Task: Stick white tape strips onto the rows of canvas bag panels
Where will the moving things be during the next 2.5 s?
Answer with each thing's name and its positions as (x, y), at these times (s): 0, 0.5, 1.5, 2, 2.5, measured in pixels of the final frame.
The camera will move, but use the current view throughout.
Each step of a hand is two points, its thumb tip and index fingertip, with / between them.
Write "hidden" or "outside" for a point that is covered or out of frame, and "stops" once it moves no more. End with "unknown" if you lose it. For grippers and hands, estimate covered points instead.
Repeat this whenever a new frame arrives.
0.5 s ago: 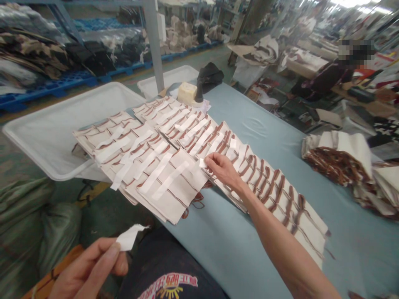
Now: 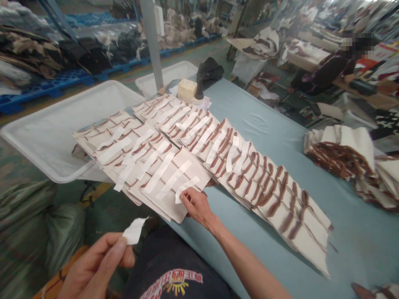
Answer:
white tape strip: (186, 188) (182, 190) (180, 193) stops
white tape strip: hidden hidden (188, 215) (189, 204) (189, 203)
right hand: (182, 196)/(182, 201) (169, 215)/(170, 208) (199, 194)/(194, 198) (201, 182)/(201, 186) unknown

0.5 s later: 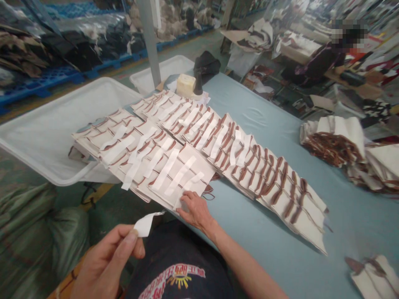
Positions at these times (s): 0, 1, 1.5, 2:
white tape strip: hidden (200, 207) (196, 198) (196, 197)
right hand: (178, 210)/(179, 203) (209, 187)/(203, 191) (206, 177)/(206, 180) unknown

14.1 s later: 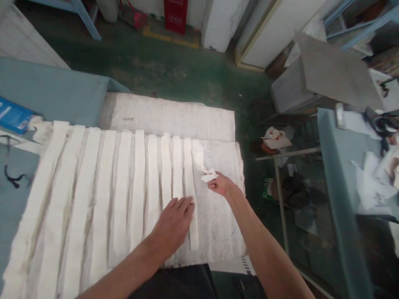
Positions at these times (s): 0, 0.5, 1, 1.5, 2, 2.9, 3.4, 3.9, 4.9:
bunch of white tape strips: (203, 166) (202, 168) (238, 42) (294, 125) hidden hidden hidden hidden hidden
left hand: (181, 220)/(190, 211) (209, 193)/(207, 182) (209, 197)/(206, 182) (214, 193)/(214, 185) outside unknown
right hand: (204, 170)/(201, 172) (199, 169)/(202, 174) (243, 47)/(251, 40) (270, 80)/(302, 109) unknown

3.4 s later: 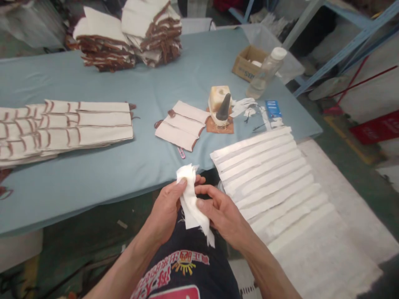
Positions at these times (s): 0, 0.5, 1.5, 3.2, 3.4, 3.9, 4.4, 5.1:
bunch of white tape strips: (192, 202) (127, 213) outside (69, 183) (37, 202) outside outside (5, 211)
left hand: (190, 177)/(200, 179) (114, 222)/(124, 234) outside outside outside outside outside outside
right hand: (193, 199)/(190, 196) (121, 205)/(139, 195) outside (53, 179)/(79, 180) (21, 195)/(48, 201) outside outside (10, 207)/(15, 213)

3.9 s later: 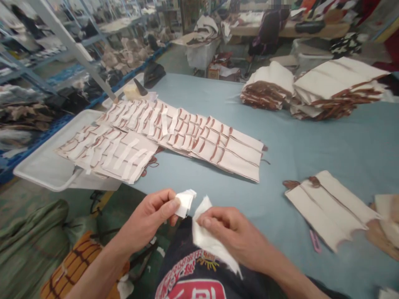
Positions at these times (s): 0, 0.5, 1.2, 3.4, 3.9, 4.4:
bunch of white tape strips: (209, 237) (217, 237) (202, 212) hidden (188, 202) (200, 207)
white tape strip: (185, 202) (206, 213) (185, 189) (159, 175) stops
left hand: (180, 199)/(172, 220) (198, 211)/(189, 228) (171, 190)/(162, 211) (153, 189)/(152, 196) (144, 197)/(143, 201) (198, 188)/(194, 201)
right hand: (199, 218)/(205, 237) (210, 214)/(205, 231) (208, 213)/(209, 221) unknown

